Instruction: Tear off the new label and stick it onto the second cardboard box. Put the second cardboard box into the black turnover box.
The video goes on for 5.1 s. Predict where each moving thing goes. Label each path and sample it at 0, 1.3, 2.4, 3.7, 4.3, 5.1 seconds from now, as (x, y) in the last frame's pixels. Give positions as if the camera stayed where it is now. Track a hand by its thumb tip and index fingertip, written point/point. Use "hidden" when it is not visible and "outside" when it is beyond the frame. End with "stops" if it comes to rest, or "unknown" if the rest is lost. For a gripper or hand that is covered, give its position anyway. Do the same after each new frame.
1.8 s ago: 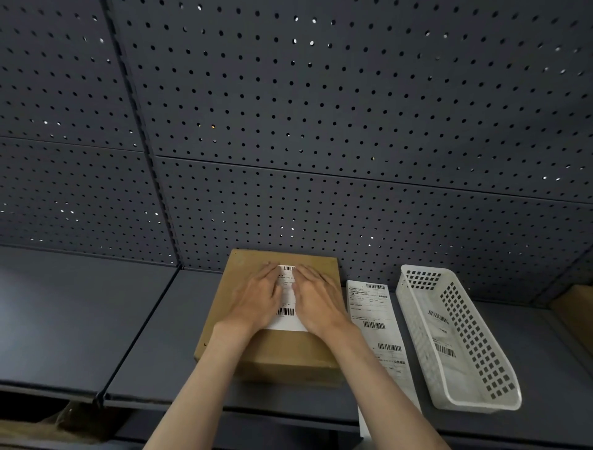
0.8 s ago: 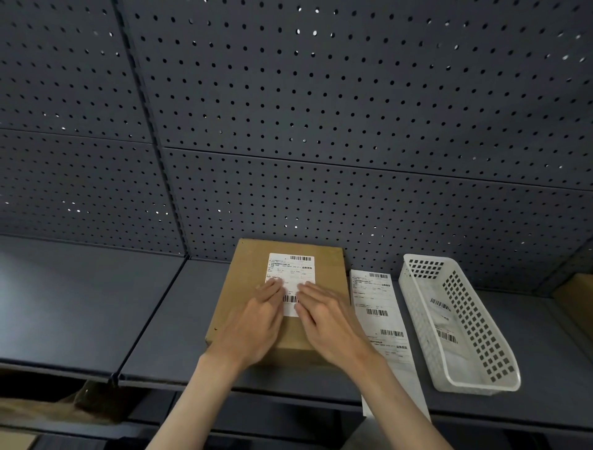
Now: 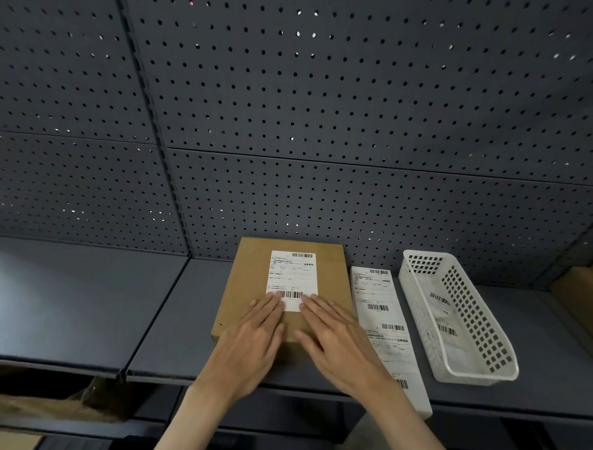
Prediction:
flat cardboard box with shipping label: (285, 297) (287, 296) outside outside outside outside
left hand: (283, 324)/(283, 296) (259, 296)/(240, 289) outside outside outside outside
right hand: (297, 329)/(302, 303) (324, 296)/(337, 289) (134, 389)/(147, 362) outside outside outside

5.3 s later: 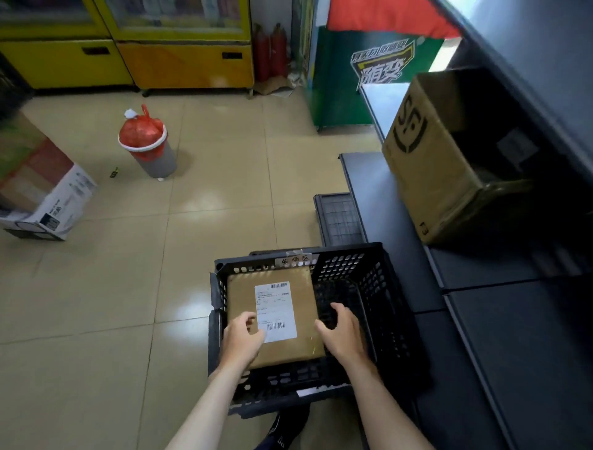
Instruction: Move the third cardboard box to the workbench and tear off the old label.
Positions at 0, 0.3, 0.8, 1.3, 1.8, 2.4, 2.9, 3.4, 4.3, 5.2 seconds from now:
left hand: (263, 329)/(259, 316) (329, 283)/(326, 271) outside unknown
right hand: (317, 321)/(332, 303) (389, 291)/(403, 272) unknown

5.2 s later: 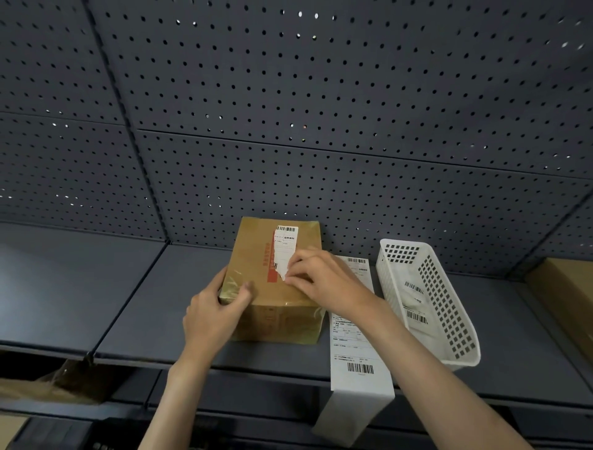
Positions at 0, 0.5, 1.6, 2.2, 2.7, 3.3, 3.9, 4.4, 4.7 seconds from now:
torn old white label: (284, 250) (285, 251) (286, 246) (285, 244) (289, 235) (297, 226) (343, 197) (417, 237) (414, 299)
right hand: (284, 277)/(285, 276) (289, 276)/(288, 274) (295, 254)/(292, 259) (281, 259)/(285, 262) (301, 223)/(302, 230) (318, 212)/(317, 217) (360, 196)/(358, 198) (428, 243)/(427, 250) (415, 298)/(421, 305)

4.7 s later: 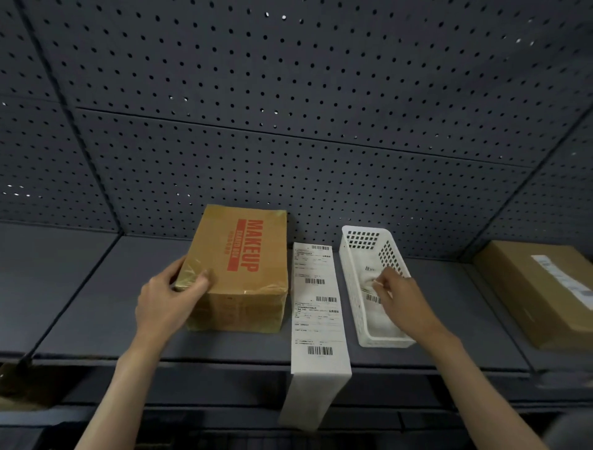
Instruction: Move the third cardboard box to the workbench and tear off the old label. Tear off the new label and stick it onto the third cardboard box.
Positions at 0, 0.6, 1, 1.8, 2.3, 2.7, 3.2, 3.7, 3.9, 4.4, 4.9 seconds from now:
torn old white label: (375, 284) (375, 307) (376, 305) stops
new white shipping label: (318, 326) (318, 326) (318, 326) (318, 326) (318, 326) (322, 328) (322, 323) (320, 322) (321, 317) (350, 309) (385, 281)
strip of labels on backing paper: (318, 318) (318, 318) (318, 318) (318, 318) (321, 327) (321, 329) (320, 328) (317, 329) (317, 337) (321, 337) (324, 333)
left hand: (209, 271)/(199, 257) (210, 269)/(200, 256) (205, 268)/(201, 255) (281, 327)/(280, 334) (306, 354)/(291, 371) (311, 357)/(313, 361) (310, 358)/(318, 359) (305, 355)/(306, 363) (298, 355)/(297, 363) (294, 359)/(302, 370) (293, 356)/(293, 368)
right hand: (375, 283)/(381, 290) (373, 327)/(371, 300) (374, 293)/(375, 288) (306, 372)/(305, 346) (311, 362)/(308, 357) (314, 358)/(309, 350) (307, 354)/(302, 352) (321, 338)/(321, 346) (335, 320)/(331, 325) (378, 283)/(375, 289) (422, 249)/(416, 249)

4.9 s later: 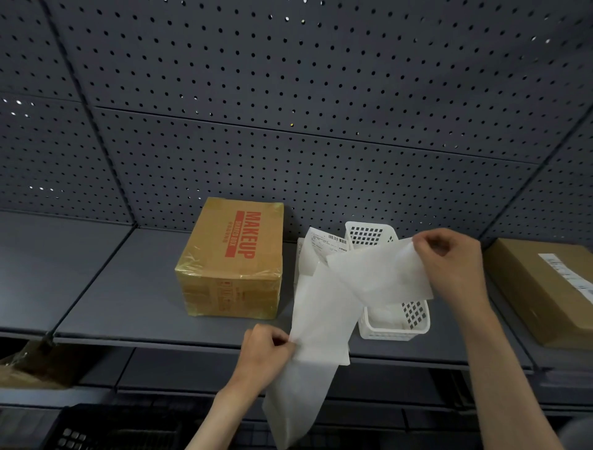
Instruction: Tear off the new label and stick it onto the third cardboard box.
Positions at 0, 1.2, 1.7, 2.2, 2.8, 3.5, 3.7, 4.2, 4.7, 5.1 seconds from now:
new white shipping label: (382, 273) (340, 245) (273, 248) (251, 237) (236, 226) (235, 221) (235, 222) (237, 227) stops
strip of labels on backing paper: (322, 323) (297, 307) stops
left hand: (291, 343)/(291, 354) (296, 277)/(308, 280) (254, 246)/(265, 258) (228, 230)/(242, 237) (215, 214)/(214, 236) (212, 206)/(215, 213) (211, 206)/(216, 214) (209, 213)/(209, 226) (211, 217)/(210, 230) (215, 219)/(206, 232)
right hand: (416, 240)/(411, 240) (360, 219)/(356, 219) (257, 285)/(259, 290) (279, 234)/(276, 235) (266, 223)/(262, 223) (266, 225)/(259, 228) (266, 228)/(259, 236) (267, 227)/(263, 236) (263, 227)/(263, 230) (263, 227)/(266, 227)

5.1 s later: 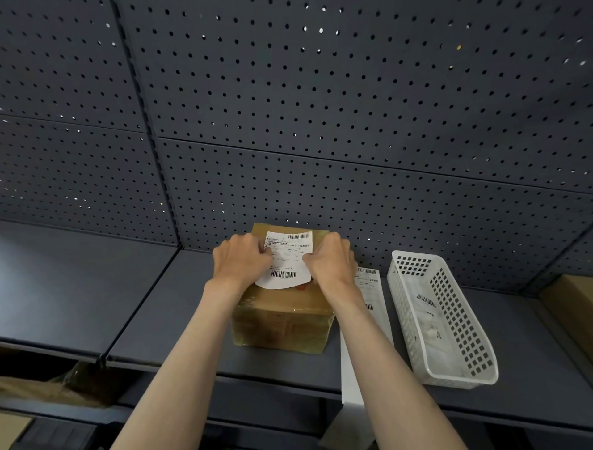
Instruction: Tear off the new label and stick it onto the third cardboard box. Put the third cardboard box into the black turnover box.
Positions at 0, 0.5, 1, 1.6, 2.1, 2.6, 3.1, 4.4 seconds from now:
cardboard box with red MAKEUP print: (284, 289) (284, 289) (284, 289) (284, 289) (284, 289) (284, 289) (284, 289) (212, 289)
new white shipping label: (286, 260) (286, 264) (284, 263) (284, 263) (284, 263) (284, 263) (284, 263) (205, 265)
left hand: (264, 247)/(256, 261) (271, 247)/(276, 239) (276, 245)/(280, 232) (273, 266)/(275, 245) (264, 261)/(271, 258) (273, 296)/(280, 274) (259, 295)/(263, 277) (176, 292)/(182, 285)
right hand: (311, 256)/(315, 256) (300, 248)/(300, 239) (302, 246)/(301, 237) (288, 271)/(289, 252) (300, 270)/(304, 268) (279, 311)/(285, 273) (283, 312)/(308, 288) (235, 271)/(238, 270)

